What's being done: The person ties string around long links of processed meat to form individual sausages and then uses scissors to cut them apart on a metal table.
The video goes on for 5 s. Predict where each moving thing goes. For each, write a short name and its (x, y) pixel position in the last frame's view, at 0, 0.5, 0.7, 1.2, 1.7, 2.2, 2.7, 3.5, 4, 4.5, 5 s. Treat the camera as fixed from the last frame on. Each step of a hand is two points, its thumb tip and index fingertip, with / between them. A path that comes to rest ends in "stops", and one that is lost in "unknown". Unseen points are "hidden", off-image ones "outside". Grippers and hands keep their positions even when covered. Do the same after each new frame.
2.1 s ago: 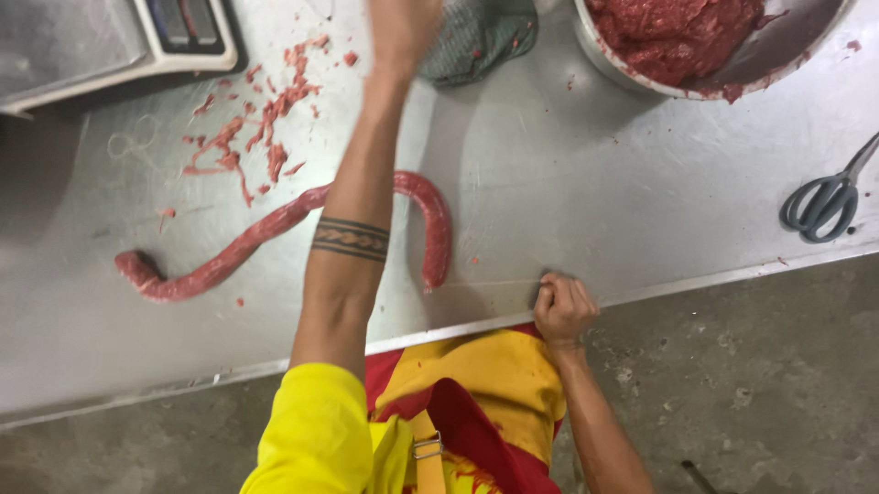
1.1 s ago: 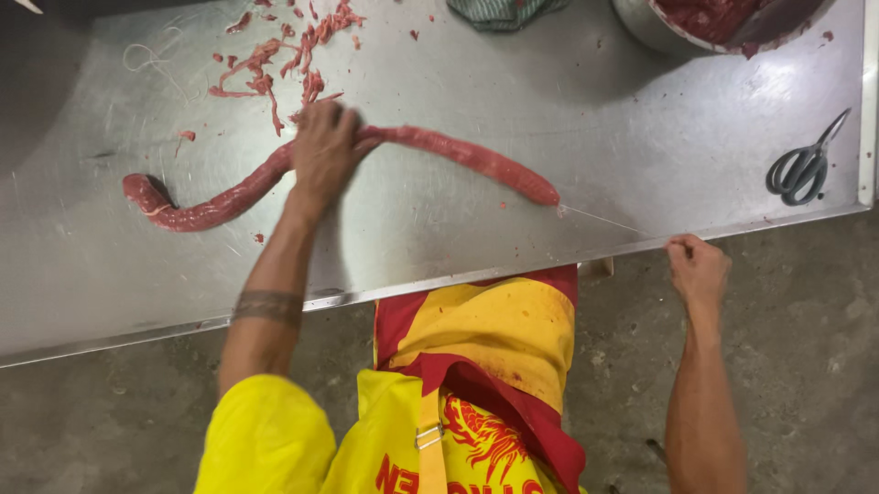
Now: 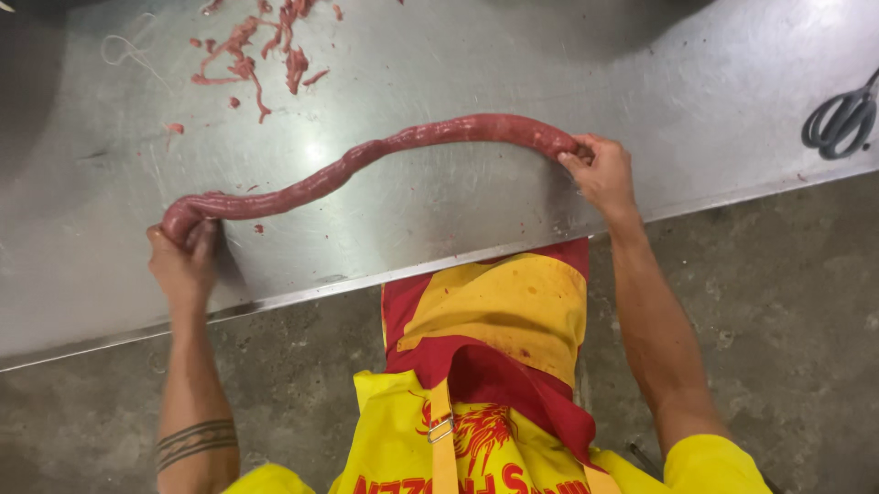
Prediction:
long red sausage: (360, 156) (314, 166) (317, 160) (307, 167) (307, 167) (314, 173) (316, 176) (358, 210) (357, 233) (369, 232) (378, 226)
left hand: (207, 227)/(168, 232) (397, 191)/(373, 136) (548, 194)/(541, 179) (527, 189)/(512, 182) (481, 179)/(469, 183) (433, 162)/(423, 171) (476, 199)/(451, 192) (367, 216)/(359, 209) (343, 247)/(324, 246) (403, 223)/(374, 186) (390, 223)/(387, 208)
right hand: (565, 157)/(567, 145) (551, 165)/(545, 160) (544, 203)/(530, 194) (570, 204)/(563, 195) (570, 188)/(561, 177) (588, 165)/(587, 153) (597, 173)/(590, 157) (655, 179)/(652, 169) (645, 181)/(641, 176) (463, 170)/(456, 143) (484, 142)/(495, 100)

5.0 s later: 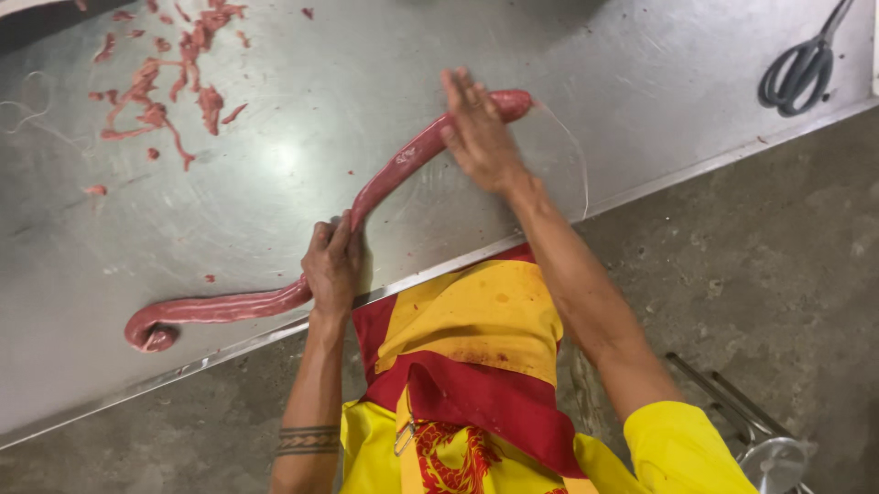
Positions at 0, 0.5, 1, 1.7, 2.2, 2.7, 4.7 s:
long red sausage: (349, 231) (350, 235) (348, 226) (355, 232) (336, 231) (337, 247) (328, 244)
white tying string: (580, 154) (580, 154) (615, 210) (608, 185) (570, 255) (547, 144) (524, 145)
left hand: (358, 229)/(352, 213) (516, 129)/(520, 107) (518, 121)/(521, 80) (505, 117)/(502, 83) (487, 137)/(513, 130) (473, 137)/(471, 82) (430, 163)/(410, 104)
right hand: (442, 129)/(447, 78) (567, 120)/(596, 71) (721, 306)/(712, 300) (506, 181)/(511, 119) (661, 370)/(652, 363) (544, 124)/(566, 89) (559, 118)/(586, 85)

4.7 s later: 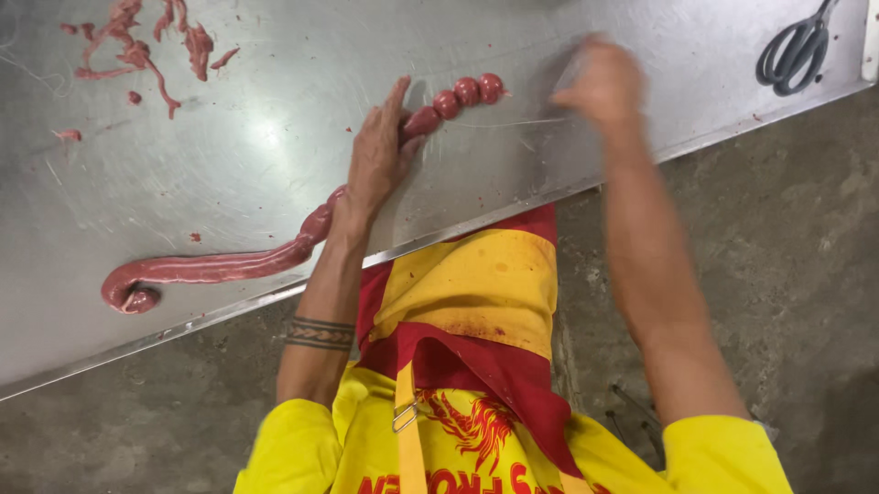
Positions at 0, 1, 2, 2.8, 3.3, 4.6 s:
long red sausage: (319, 222) (317, 232) (316, 232) (316, 241) (344, 170) (327, 150)
white tying string: (519, 123) (486, 150) (486, 165) (486, 216) (507, 210) (509, 184)
left hand: (423, 141)/(403, 77) (401, 166)/(380, 110) (388, 184)/(359, 133) (387, 216)/(379, 169) (405, 111)/(404, 118) (394, 126)/(400, 115)
right hand: (554, 97)/(583, 63) (512, 124)/(535, 91) (531, 137)/(560, 93) (597, 202)/(598, 198) (567, 190)/(605, 145) (673, 301)/(664, 295)

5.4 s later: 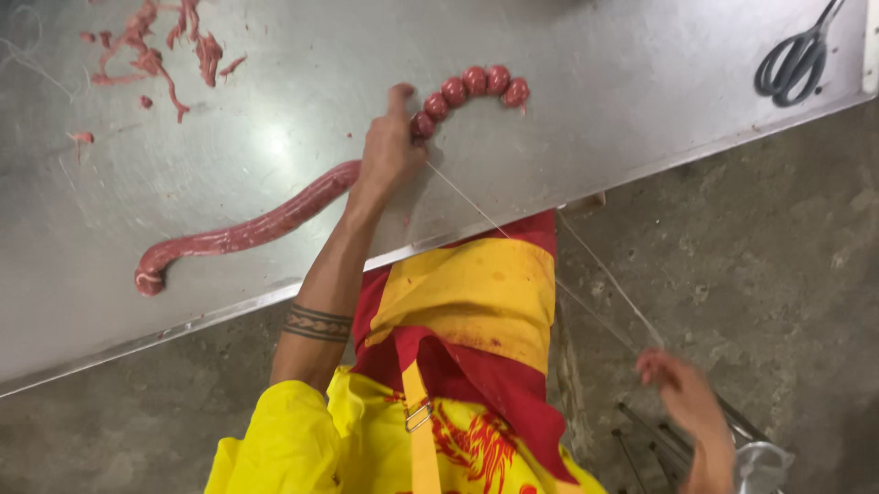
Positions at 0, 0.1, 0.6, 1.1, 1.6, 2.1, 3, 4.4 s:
long red sausage: (343, 176) (340, 174) (352, 186) (348, 197) (362, 191) (385, 158) (419, 85) (410, 106)
white tying string: (529, 255) (491, 228) (534, 164) (495, 249) (512, 226) (531, 173) stops
left hand: (413, 135)/(407, 90) (419, 119)/(406, 89) (426, 118)/(402, 111) (417, 149)/(391, 119) (434, 204)/(422, 142) (264, 199)/(234, 203) (274, 247)/(234, 217) (370, 133)/(356, 129)
right hand: (650, 372)/(631, 351) (647, 399)/(630, 389) (635, 131)/(657, 96) (630, 346)/(606, 307) (636, 231)/(647, 207) (541, 64)/(543, 34) (704, 290)/(712, 282) (609, 38)/(622, 18)

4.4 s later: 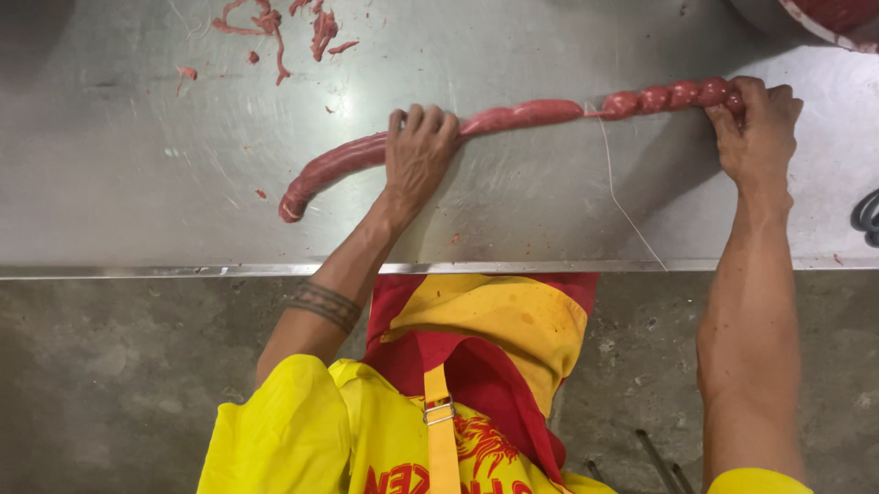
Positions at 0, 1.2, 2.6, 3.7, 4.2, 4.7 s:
long red sausage: (501, 119) (490, 138) (492, 128) (504, 136) (496, 115) (516, 133)
white tying string: (614, 196) (614, 196) (629, 203) (706, 206) (615, 287) (706, 224)
left hand: (458, 133)/(446, 125) (372, 186)/(350, 180) (544, 148)/(577, 131) (569, 122)/(580, 80) (540, 132)/(564, 130) (536, 140)/(546, 84)
right hand: (711, 115)/(730, 100) (713, 110)/(738, 102) (641, 250)/(654, 248) (553, 183)/(577, 133) (691, 434)/(690, 419) (580, 137)/(586, 134)

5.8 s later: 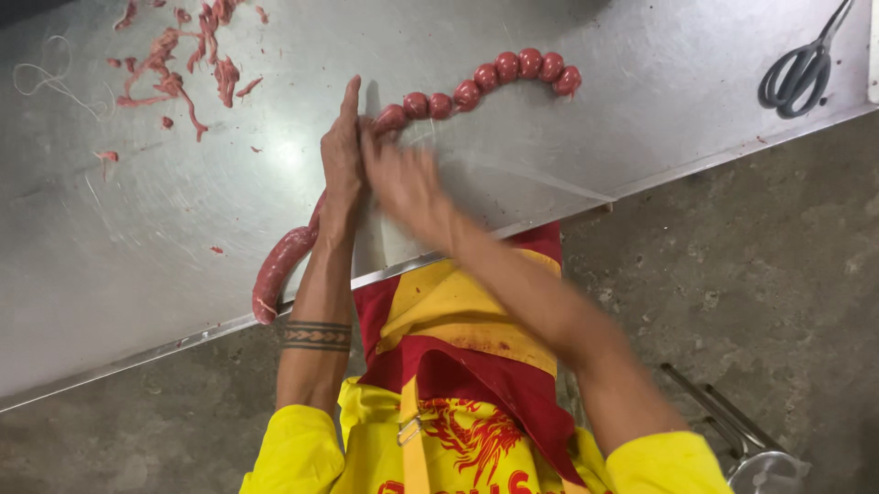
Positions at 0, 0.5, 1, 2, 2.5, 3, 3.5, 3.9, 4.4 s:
long red sausage: (382, 125) (363, 140) (361, 141) (358, 145) (350, 124) (352, 132) (362, 128) (366, 132) (363, 145)
white tying string: (543, 178) (529, 266) (564, 160) (509, 223) (489, 246) (578, 310) (499, 137) (468, 228) (506, 241)
left hand: (389, 122)/(353, 78) (372, 145)/(386, 144) (361, 155)/(327, 114) (341, 180)/(302, 138) (320, 163)/(306, 143) (329, 178)/(338, 171) (325, 197)/(276, 155) (311, 181)/(297, 164) (326, 221)/(337, 209)
right hand: (393, 190)/(381, 133) (662, 363)/(661, 366) (397, 126)/(389, 118) (500, 100)/(501, 88) (675, 373)/(657, 363) (652, 364)/(645, 361) (551, 98)/(571, 65) (484, 295)/(479, 273) (684, 277)/(688, 262)

